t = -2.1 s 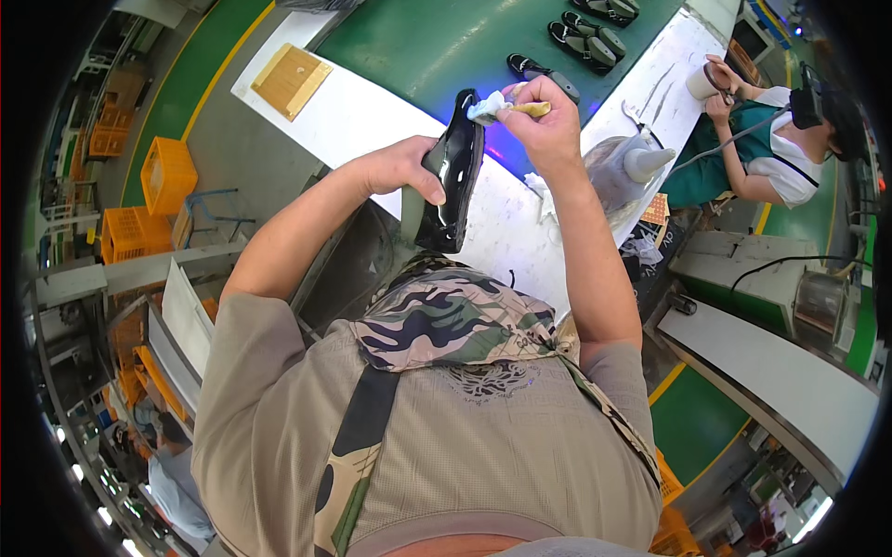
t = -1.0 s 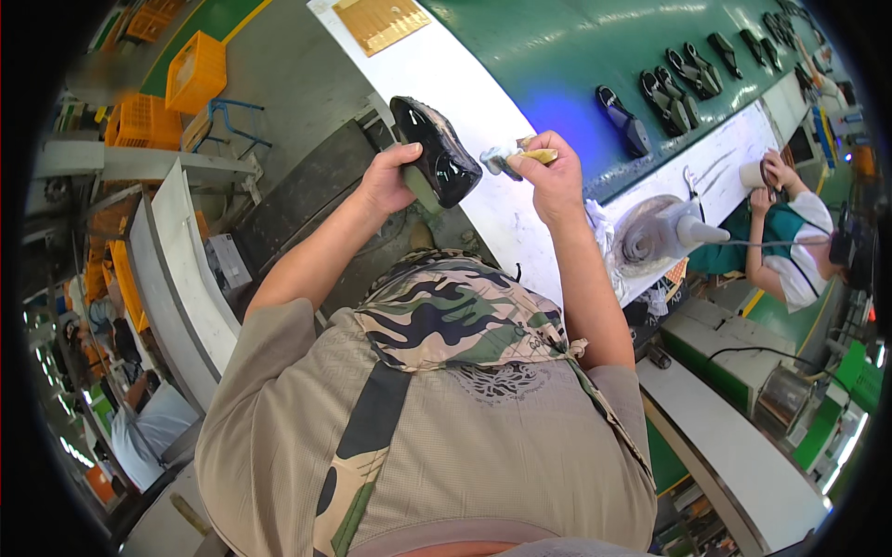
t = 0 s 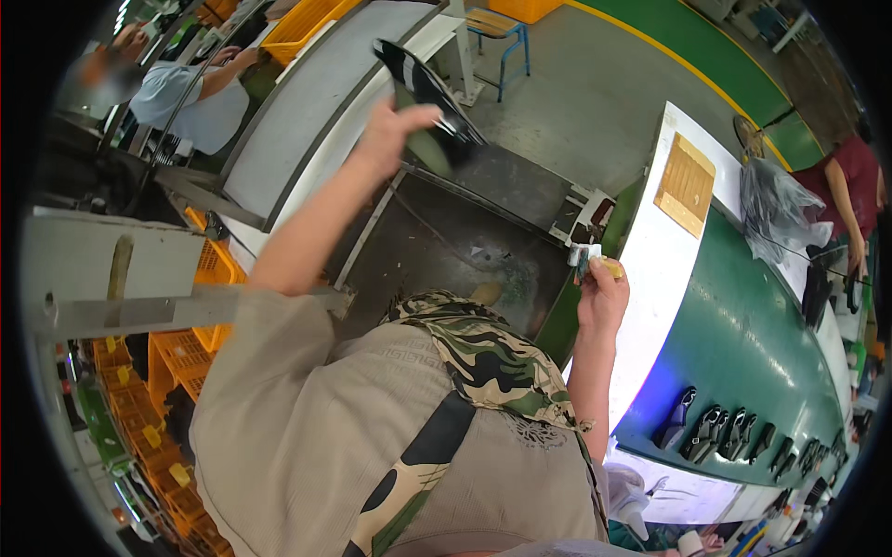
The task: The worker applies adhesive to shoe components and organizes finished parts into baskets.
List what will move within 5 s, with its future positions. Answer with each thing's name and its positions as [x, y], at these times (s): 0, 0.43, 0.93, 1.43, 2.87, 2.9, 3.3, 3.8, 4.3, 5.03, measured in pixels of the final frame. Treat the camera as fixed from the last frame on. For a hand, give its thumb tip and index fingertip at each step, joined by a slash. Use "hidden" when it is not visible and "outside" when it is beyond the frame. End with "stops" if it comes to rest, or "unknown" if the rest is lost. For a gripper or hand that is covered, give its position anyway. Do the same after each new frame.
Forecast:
cloth-wrapped brush with wooden handle: [595, 262] [612, 320] [630, 426] [583, 505] [709, 452] [708, 455] [701, 489] [688, 476] [662, 438] [655, 338]
glossy black shoe on green last: [429, 107] [247, 165] hidden hidden hidden hidden hidden hidden hidden [270, 214]
glossy black shoe on green last: [676, 418] [676, 418] [676, 418] [676, 418] [705, 446] [703, 447] [680, 459] [655, 464] [656, 417] [625, 281]
left hand: [433, 119]/[430, 103] [240, 137]/[237, 140] [503, 167]/[496, 144] [677, 407]/[660, 390] [698, 421]/[720, 433] [696, 422]/[719, 434] [655, 430]/[681, 441] [635, 453]/[646, 439] [653, 400]/[651, 392] [608, 264]/[622, 260]
right hand: [596, 259]/[602, 260] [614, 316]/[619, 317] [636, 426]/[633, 429] [588, 505]/[583, 507] [711, 454]/[712, 457] [709, 456]/[710, 458] [700, 487]/[701, 492] [685, 475]/[686, 482] [655, 438]/[664, 444] [651, 337]/[661, 341]

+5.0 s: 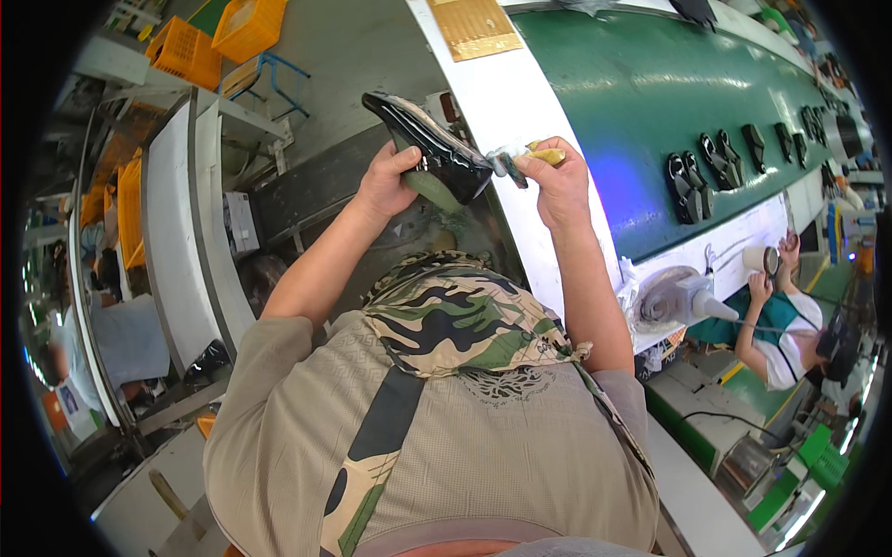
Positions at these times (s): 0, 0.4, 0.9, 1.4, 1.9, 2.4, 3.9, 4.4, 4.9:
cloth-wrapped brush with wooden handle: [525, 159] [465, 144] [462, 143] [542, 187] [535, 207] [537, 210] [623, 292] [598, 368] [633, 336]
glossy black shoe on green last: [429, 149] [352, 145] [183, 194] [173, 313] [162, 347] stops
glossy black shoe on green last: [682, 188] [682, 188] [682, 188] [682, 188] [682, 188] [682, 188] [682, 188] [682, 188] [657, 192]
left hand: [416, 150]/[433, 134] [385, 166]/[365, 141] [211, 181]/[207, 177] [173, 288]/[175, 291] [213, 372]/[198, 342] [201, 354]/[198, 330] [536, 161]/[525, 152] [680, 200]/[649, 203] [636, 193]/[642, 196]
right hand: [520, 161]/[535, 156] [461, 144]/[474, 138] [459, 140]/[467, 134] [540, 183]/[546, 179] [539, 201]/[541, 197] [539, 204]/[541, 202] [627, 291]/[628, 295] [604, 368]/[603, 371] [637, 330]/[634, 334]

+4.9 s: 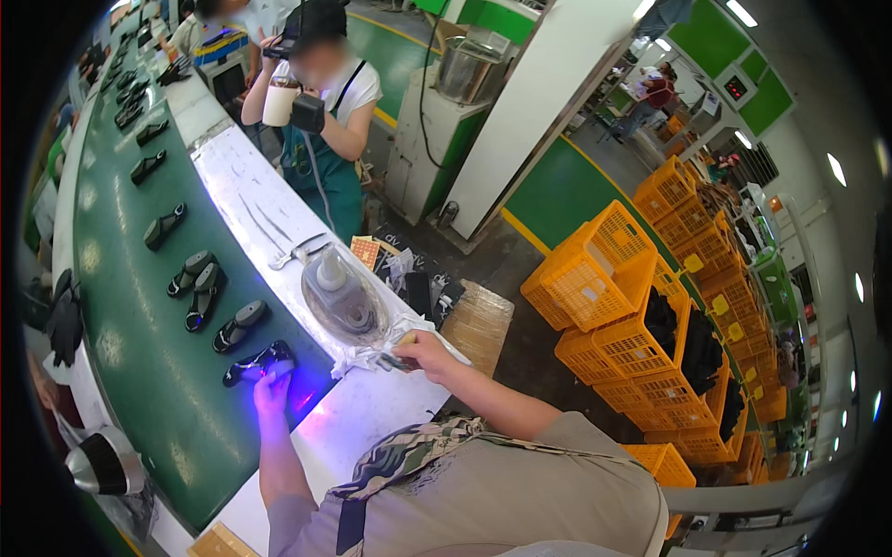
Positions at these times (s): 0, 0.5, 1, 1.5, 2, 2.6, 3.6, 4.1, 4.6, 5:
cloth-wrapped brush with wooden handle: [401, 351] [388, 342] [280, 371] [311, 393] [289, 368] [300, 399] [351, 403] [344, 448] [330, 517] [336, 487]
glossy black shoe on green last: [259, 363] [213, 425] [311, 501] [344, 474] [347, 448] [356, 466] [373, 482] [386, 555] outside hidden
left hand: [270, 375]/[268, 361] [242, 422]/[209, 384] [295, 448]/[271, 445] [325, 437]/[297, 426] [360, 454]/[330, 431] [359, 462]/[338, 434] [351, 489]/[331, 468] [373, 523]/[343, 528] outside unknown
right hand: [394, 351]/[399, 349] [384, 336]/[389, 334] [280, 378]/[282, 362] [310, 397]/[307, 380] [290, 375]/[289, 359] [304, 404]/[301, 389] [354, 407]/[349, 394] [345, 454]/[339, 442] [329, 521]/[321, 514] [331, 490]/[324, 483]

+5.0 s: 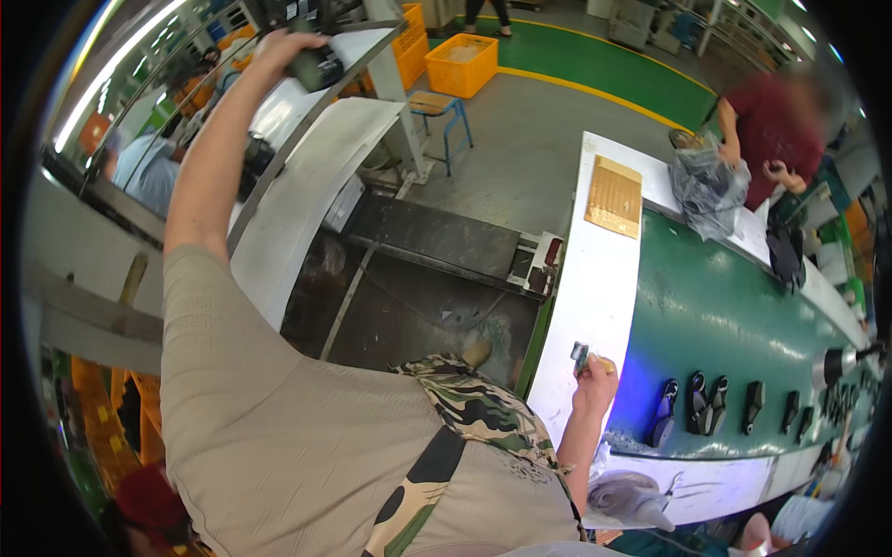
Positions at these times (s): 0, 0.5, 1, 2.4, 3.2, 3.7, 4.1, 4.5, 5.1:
cloth-wrapped brush with wooden handle: [588, 362] [598, 427] [596, 495] [699, 441] [701, 466] [667, 450] [628, 444] [625, 431] [611, 357]
glossy black shoe on green last: [665, 412] [665, 412] [665, 412] [668, 414] [644, 440] [623, 432] [618, 405] [597, 373] [581, 273]
left hand: [327, 43]/[315, 45] [313, 72]/[299, 64] [630, 305]/[613, 299] [674, 399]/[691, 401] [601, 430]/[638, 432] [604, 430]/[622, 425] [611, 399]/[621, 394] [590, 354]/[605, 355] [571, 317]/[582, 275]
right hand: [594, 358]/[600, 360] [602, 423]/[604, 425] [604, 492]/[602, 496] [698, 437]/[700, 445] [698, 461]/[703, 470] [661, 449]/[667, 459] [621, 446]/[631, 453] [619, 431]/[628, 436] [613, 351]/[619, 355]

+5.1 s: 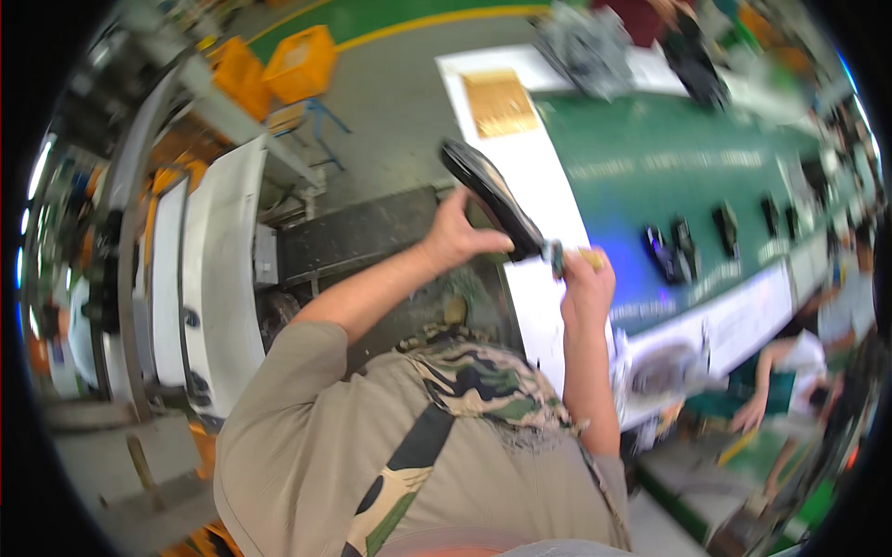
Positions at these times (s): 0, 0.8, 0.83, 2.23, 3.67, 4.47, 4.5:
cloth-wrapped brush with wooden handle: [571, 259] [543, 228] [546, 230] [618, 431] [653, 382] [643, 399] [647, 399]
glossy black shoe on green last: [491, 199] [97, 138] [101, 146] hidden hidden hidden hidden
left hand: [507, 244]/[497, 197] [111, 122]/[98, 125] [108, 135]/[95, 141] [669, 255]/[646, 266] [647, 252]/[656, 259] [669, 276]/[686, 255] [668, 280]/[688, 256]
right hand: [570, 253]/[578, 253] [545, 223]/[551, 222] [548, 225]/[554, 225] [623, 430]/[622, 436] [651, 387]/[652, 386] [641, 398]/[642, 403] [645, 398]/[645, 403]

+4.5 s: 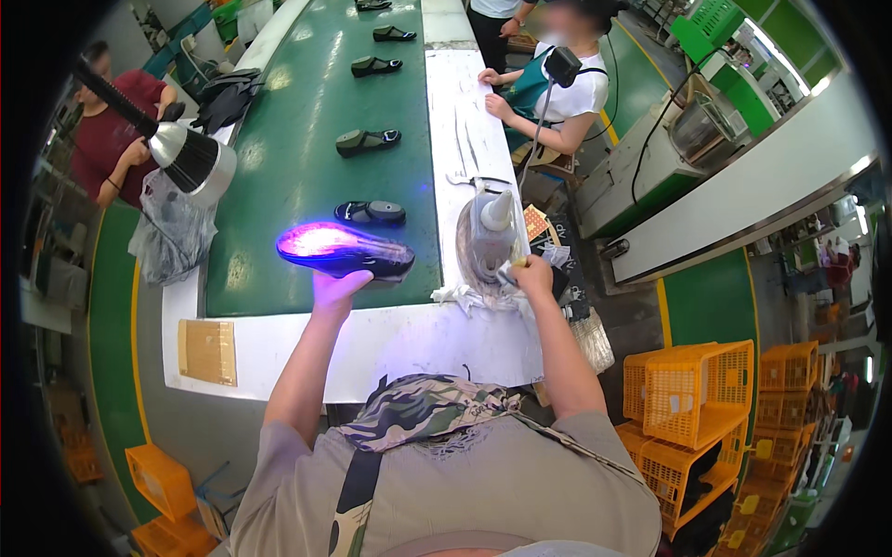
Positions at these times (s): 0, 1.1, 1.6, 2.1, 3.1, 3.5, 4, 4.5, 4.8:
cloth-wrapped brush with wooden handle: [513, 267] [424, 248] [438, 226] [430, 234] [446, 295] [405, 310] [318, 361] [312, 380] [309, 382]
glossy black shoe on green last: [346, 252] [395, 319] [416, 303] [416, 324] [396, 339] [356, 384] [241, 492] hidden hidden
left hand: [368, 275]/[351, 238] [402, 300]/[388, 269] [411, 328]/[404, 296] [414, 339]/[419, 301] [373, 331]/[380, 312] [343, 372]/[337, 344] [274, 448]/[238, 433] unknown
right hand: [511, 271]/[517, 269] [423, 251]/[429, 238] [432, 233]/[443, 220] [428, 241]/[439, 229] [447, 305]/[451, 288] [403, 313]/[408, 299] [317, 356]/[317, 348] [308, 375]/[308, 367] [304, 380]/[302, 372]

